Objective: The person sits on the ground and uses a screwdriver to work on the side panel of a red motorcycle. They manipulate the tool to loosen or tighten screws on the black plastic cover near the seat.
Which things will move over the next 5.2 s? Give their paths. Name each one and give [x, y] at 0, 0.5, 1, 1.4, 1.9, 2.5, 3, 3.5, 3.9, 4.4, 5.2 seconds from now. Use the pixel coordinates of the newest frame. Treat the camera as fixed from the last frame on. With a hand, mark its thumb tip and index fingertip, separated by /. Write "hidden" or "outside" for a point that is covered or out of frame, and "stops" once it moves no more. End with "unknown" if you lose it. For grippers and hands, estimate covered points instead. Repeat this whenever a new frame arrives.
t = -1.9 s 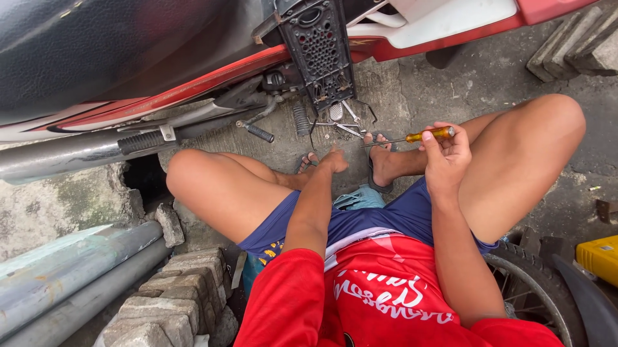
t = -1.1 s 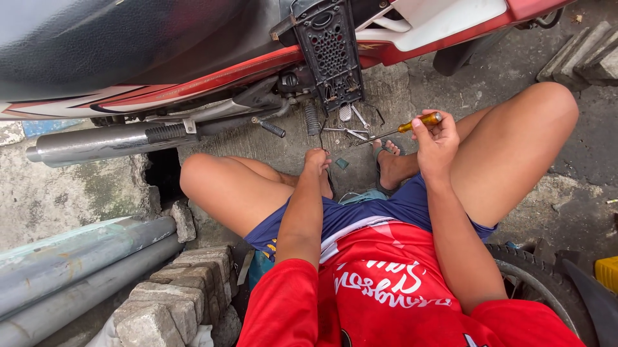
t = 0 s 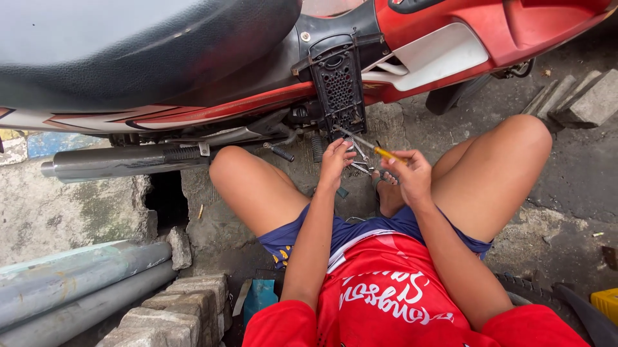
yellow-handled screwdriver: [375, 148] [361, 181] [363, 176] [355, 168] [357, 163] [359, 164] [352, 159] [352, 161] [353, 161] [354, 159] [359, 152]
left hand: [346, 144]/[342, 141] [352, 151]/[358, 149] [360, 147]/[363, 142] [351, 150]/[353, 143] [355, 156]/[359, 145] [356, 152]/[360, 144] [348, 143]/[355, 138] [345, 142]/[353, 142] [346, 144]/[354, 143] [346, 144]/[354, 144] [354, 140]/[362, 143]
right hand: [390, 159]/[396, 154] [363, 196]/[356, 193] [362, 192]/[358, 191] [358, 185]/[355, 187] [358, 181]/[354, 182] [363, 179]/[356, 177] [359, 177]/[352, 173] [361, 177]/[354, 173] [362, 177]/[355, 173] [361, 178]/[359, 172] [365, 156]/[359, 151]

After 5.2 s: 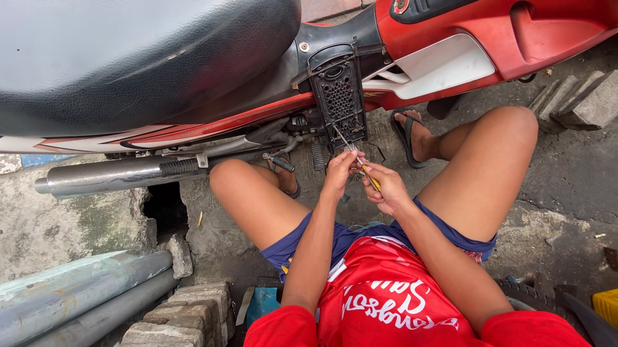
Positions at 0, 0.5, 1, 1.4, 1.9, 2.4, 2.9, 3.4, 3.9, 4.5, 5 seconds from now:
left hand: [355, 151]/[363, 153] [354, 150]/[364, 152] [357, 152]/[360, 155] [356, 148]/[362, 152] [348, 147]/[355, 150] [352, 149]/[358, 150] [360, 153]/[366, 153] [360, 152]/[364, 150] [363, 156]/[365, 167] stops
right hand: [367, 169]/[360, 162] [366, 170]/[361, 161] [361, 179]/[362, 160] [384, 173]/[369, 174] [378, 181]/[363, 174] [371, 183]/[363, 169] [366, 186]/[365, 169] [375, 181]/[366, 165] [369, 186]/[366, 167] [382, 178]/[362, 191] [375, 179]/[367, 192]

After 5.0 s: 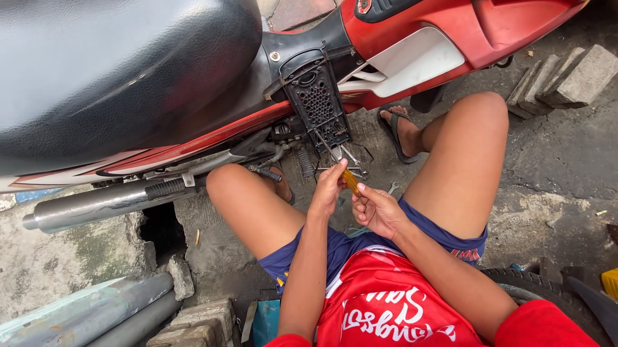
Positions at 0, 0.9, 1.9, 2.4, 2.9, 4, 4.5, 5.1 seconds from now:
right hand: [359, 184]/[352, 198] [358, 194]/[372, 199] [373, 185]/[367, 178] [362, 187]/[370, 203] [362, 193]/[369, 195] [361, 191]/[357, 191] [356, 193]/[362, 182] [356, 196]/[349, 191]

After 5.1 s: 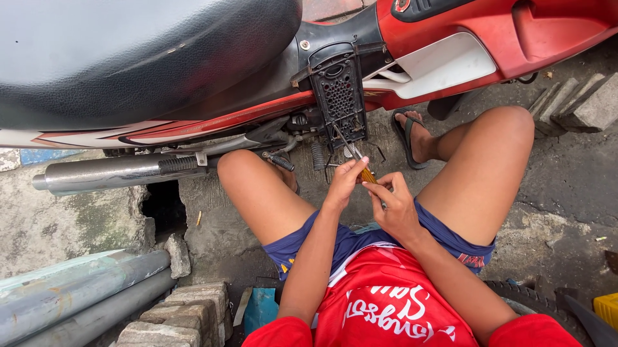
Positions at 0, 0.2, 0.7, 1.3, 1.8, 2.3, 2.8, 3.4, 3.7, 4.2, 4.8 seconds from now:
left hand: [367, 159]/[368, 171] [363, 158]/[368, 168] [369, 158]/[369, 170] [367, 159]/[369, 166] [362, 159]/[369, 165] [364, 158]/[370, 164] [353, 153]/[360, 156] [337, 145]/[334, 131] [336, 143]/[332, 129] stops
right hand: [371, 189]/[366, 182] [364, 189]/[371, 172] [379, 183]/[371, 180] [374, 183]/[375, 175] [369, 184]/[379, 172] [375, 181]/[367, 173] [373, 181]/[367, 171] [377, 178]/[373, 168] [368, 178]/[375, 164] [374, 176]/[371, 167] [375, 175]/[377, 164]

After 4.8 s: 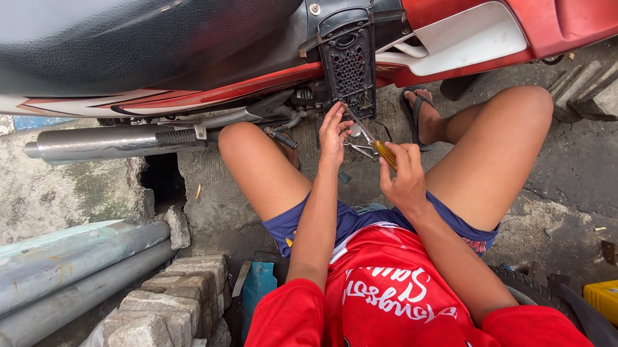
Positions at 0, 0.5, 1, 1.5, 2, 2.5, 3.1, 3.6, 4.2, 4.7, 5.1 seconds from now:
yellow-handled screwdriver: [373, 141] [371, 143] [375, 140] [377, 140] [376, 144] [380, 145] [382, 146] [381, 145] [381, 146] [401, 128] [400, 125]
small metal screw: hidden hidden hidden hidden [344, 107] [344, 108] [344, 103] [346, 106] [347, 108] [358, 123] [375, 147]
left hand: [339, 115]/[338, 103] [340, 115]/[339, 102] [340, 113]/[340, 102] [340, 114]/[339, 103] [339, 107]/[340, 103] [343, 104]/[340, 103] [345, 105]/[343, 107] [343, 104]/[347, 106] [342, 108]/[346, 105] [355, 126]/[357, 123] [370, 148]/[371, 144]
right hand: [384, 155]/[387, 143] [381, 153]/[383, 145] [384, 153]/[386, 145] [392, 150]/[395, 142] [386, 157]/[387, 148] [391, 158]/[391, 150] [392, 159]/[392, 151] [393, 157]/[391, 150] [392, 158]/[391, 150] [410, 152]/[404, 142] [385, 148]/[388, 143]

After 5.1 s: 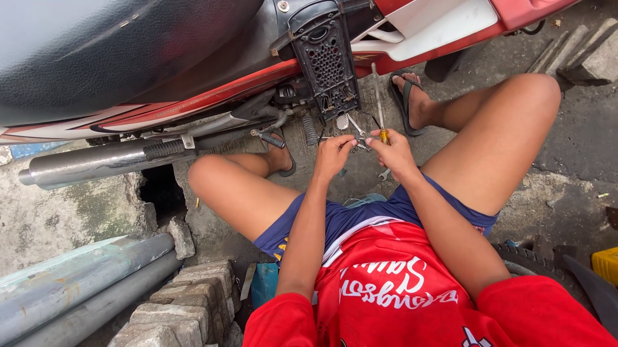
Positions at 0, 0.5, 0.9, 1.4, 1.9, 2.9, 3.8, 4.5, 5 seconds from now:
yellow-handled screwdriver: [381, 116] [367, 124] [372, 119] [372, 121] [383, 152] [395, 161] [377, 144] stops
left hand: [355, 142]/[356, 138] [359, 153]/[360, 149] [357, 154]/[358, 150] [360, 156]/[362, 151] [342, 156]/[338, 152] [346, 152]/[342, 148] [347, 157]/[345, 156] stops
right hand: [369, 141]/[372, 135] [364, 150]/[363, 148] [366, 148]/[368, 147] [366, 152]/[367, 150] [377, 169]/[382, 167] [379, 172]/[381, 172] [366, 157]/[367, 157] [365, 158]/[365, 159] [372, 152]/[371, 153]

